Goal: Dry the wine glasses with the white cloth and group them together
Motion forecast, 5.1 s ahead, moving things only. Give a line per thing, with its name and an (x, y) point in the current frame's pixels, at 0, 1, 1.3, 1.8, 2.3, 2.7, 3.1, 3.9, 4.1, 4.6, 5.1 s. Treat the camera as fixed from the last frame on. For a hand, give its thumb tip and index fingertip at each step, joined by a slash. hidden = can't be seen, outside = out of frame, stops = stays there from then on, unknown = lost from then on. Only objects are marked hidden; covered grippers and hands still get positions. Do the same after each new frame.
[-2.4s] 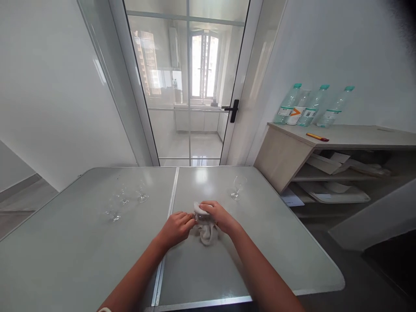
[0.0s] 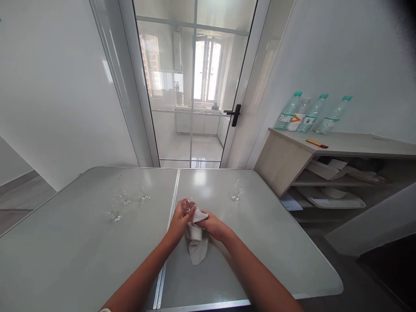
white cloth: (198, 237) (194, 236) (199, 214) (200, 217) (204, 214) (193, 207) (198, 210) (205, 211) (203, 206) (204, 208) (205, 209)
clear wine glass: (188, 208) (188, 203) (185, 201) (195, 214) (199, 220) (191, 209) (190, 211) (198, 217) (199, 218) (197, 218) (200, 219)
left hand: (194, 207)/(190, 200) (181, 200)/(186, 194) (181, 202)/(179, 191) (196, 223)/(193, 203) (201, 228)/(201, 212) (194, 217)/(186, 200) (194, 217)/(187, 199) (201, 224)/(198, 209) stops
right hand: (193, 223)/(192, 221) (189, 218)/(189, 218) (205, 205)/(201, 208) (197, 213)/(199, 211) (203, 209)/(204, 206) (202, 216)/(200, 212) (201, 212)/(204, 214) (200, 210)/(202, 206) (201, 209)/(203, 206) (199, 210)/(200, 207) (199, 213)/(201, 209)

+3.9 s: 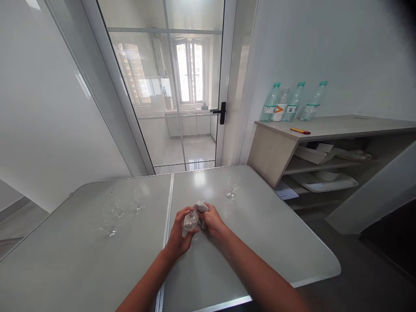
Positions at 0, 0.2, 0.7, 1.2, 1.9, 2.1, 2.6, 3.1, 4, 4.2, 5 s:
white cloth: (199, 214) (197, 209) (198, 211) (199, 212) (192, 208) (187, 214) (187, 229) (186, 237) (209, 220) (214, 215) (193, 218)
clear wine glass: (190, 222) (191, 223) (188, 223) (192, 224) (180, 210) (178, 212) (175, 212) (179, 211) (209, 192) (214, 189) (214, 193)
left hand: (196, 228)/(190, 213) (196, 230)/(190, 214) (196, 230)/(190, 214) (196, 230)/(191, 213) (184, 215)/(174, 202) (182, 214)/(175, 203) (183, 211)/(171, 201) (188, 211)/(179, 200) (184, 210)/(176, 201) (184, 211)/(178, 202) (135, 209)/(139, 201)
right hand: (194, 214)/(196, 210) (195, 213)/(197, 209) (193, 214)/(194, 210) (193, 217)/(195, 213) (195, 217)/(190, 211) (191, 224)/(186, 221) (195, 235)/(182, 222) (191, 240)/(183, 227) (210, 219)/(207, 202) (215, 215)/(213, 200) (200, 220)/(190, 206)

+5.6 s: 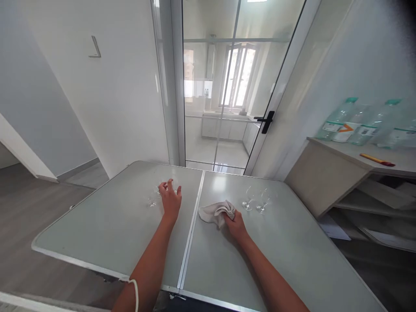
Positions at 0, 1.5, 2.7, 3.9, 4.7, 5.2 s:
white cloth: (216, 213) (228, 209) (219, 210) (222, 219) (224, 214) (219, 215)
clear wine glass: (170, 188) (220, 209) (215, 212) (215, 220) (219, 217) (215, 216)
left hand: (179, 187)/(174, 179) (218, 214)/(220, 202) (215, 218)/(214, 211) (209, 213)/(206, 223) (218, 220)/(217, 218) (213, 221)/(214, 214)
right hand: (223, 212)/(221, 211) (225, 214)/(226, 197) (222, 212)/(220, 199) (219, 225)/(213, 207) (223, 214)/(218, 198) (223, 211)/(217, 202)

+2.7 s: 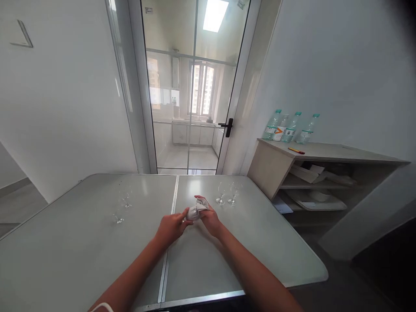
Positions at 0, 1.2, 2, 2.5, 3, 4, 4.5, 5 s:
white cloth: (196, 211) (199, 219) (201, 214) (196, 216) (202, 216) (200, 206) (197, 206) (195, 216)
left hand: (192, 220)/(191, 214) (187, 216)/(185, 228) (195, 221)/(195, 220) (191, 223)/(191, 217) (191, 217)/(193, 228) (191, 216)/(184, 221) (191, 219)/(185, 221) (183, 222)/(187, 222)
right hand: (198, 212)/(196, 200) (197, 226)/(190, 209) (199, 214)/(194, 199) (199, 211)/(193, 204) (202, 217)/(196, 211) (198, 210)/(199, 205) (194, 219)/(196, 204) (196, 228)/(194, 217)

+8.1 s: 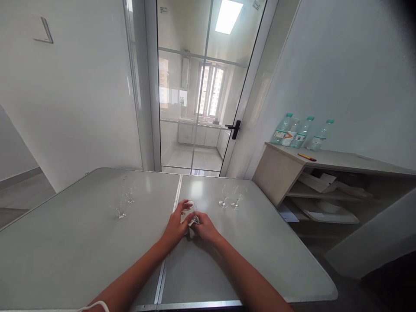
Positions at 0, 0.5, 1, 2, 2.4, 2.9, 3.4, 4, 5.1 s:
white cloth: (193, 223) (194, 235) (190, 228) (189, 224) (200, 209) (193, 249) (197, 219) (205, 216) (190, 223)
clear wine glass: (190, 210) (190, 212) (188, 212) (189, 211) (188, 215) (191, 215) (189, 212) (202, 223) (189, 208)
left hand: (191, 213)/(189, 202) (184, 208)/(188, 201) (190, 212)/(187, 202) (190, 212)/(186, 201) (189, 212)/(181, 198) (184, 213)/(188, 202) (190, 220)/(186, 203) (197, 230)/(201, 214) (191, 209)/(186, 196)
right hand: (189, 222)/(190, 224) (194, 219)/(194, 223) (191, 223)/(190, 222) (190, 220)/(191, 223) (201, 206)/(196, 208) (195, 233)/(192, 233) (194, 214)/(193, 212) (197, 218)/(198, 216) (195, 235)/(186, 224)

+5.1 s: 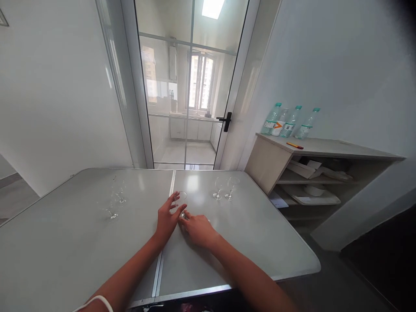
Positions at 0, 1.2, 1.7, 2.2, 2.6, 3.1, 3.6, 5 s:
white cloth: (184, 218) (229, 208) (209, 217) (181, 229) (182, 225) (192, 198) (189, 213) (182, 217)
clear wine glass: (181, 203) (235, 196) (234, 202) stops
clear wine glass: (110, 211) (110, 211) (110, 211) (103, 215) (97, 218) (180, 205) (184, 221) (178, 232)
left hand: (184, 204)/(179, 192) (180, 203)/(184, 202) (170, 201)/(175, 205) (112, 198)/(88, 197) (118, 199)/(98, 199) (180, 207)/(179, 193) (184, 228)/(188, 209) (184, 237)/(180, 240)
right hand: (190, 229)/(180, 219) (221, 217)/(227, 205) (211, 217)/(210, 215) (188, 207)/(184, 205) (189, 206)/(189, 210) (195, 199)/(198, 202) (190, 212)/(189, 201) (177, 223)/(173, 218)

